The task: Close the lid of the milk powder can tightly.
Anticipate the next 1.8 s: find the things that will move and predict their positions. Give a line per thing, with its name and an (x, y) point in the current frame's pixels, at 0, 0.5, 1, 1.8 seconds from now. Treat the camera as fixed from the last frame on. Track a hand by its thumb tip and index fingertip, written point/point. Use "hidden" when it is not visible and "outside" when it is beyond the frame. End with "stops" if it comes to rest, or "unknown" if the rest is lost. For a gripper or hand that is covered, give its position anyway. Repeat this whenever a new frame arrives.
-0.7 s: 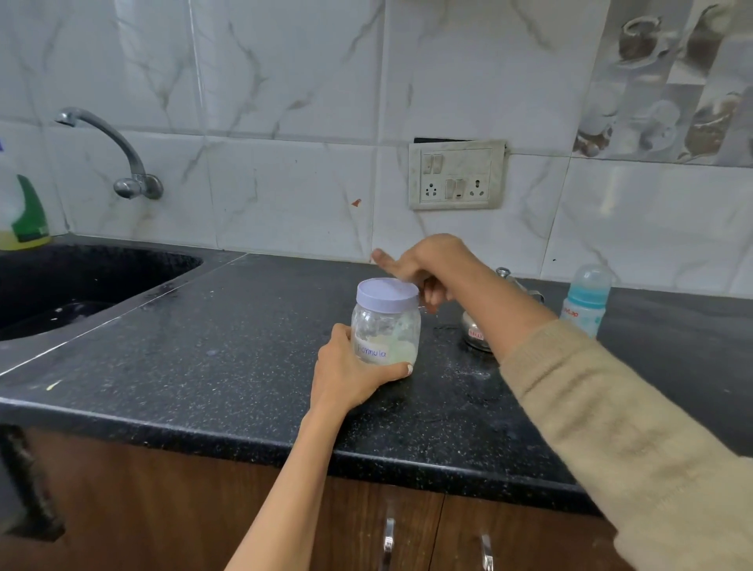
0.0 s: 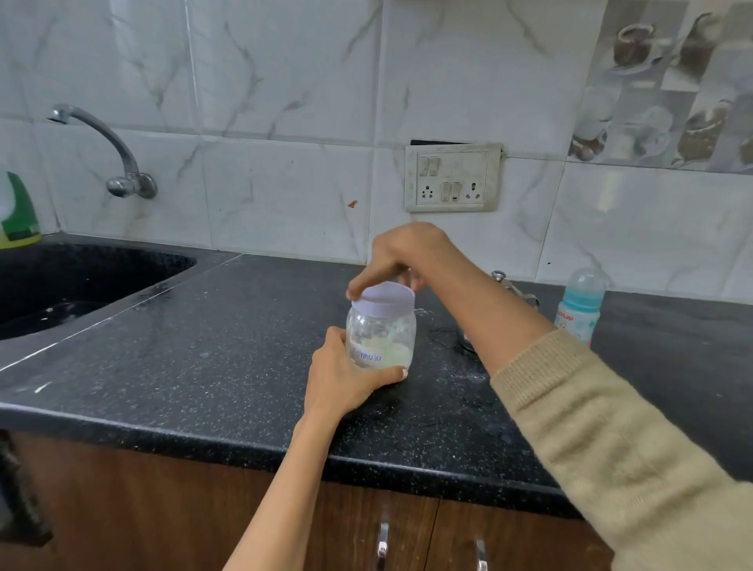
left hand: (405, 369)/(359, 339) (403, 369)/(359, 339) (402, 367)/(358, 339) (345, 336)/(358, 328)
right hand: (350, 296)/(388, 283) (376, 309)/(382, 279) (361, 314)/(406, 290) (387, 347)/(404, 333)

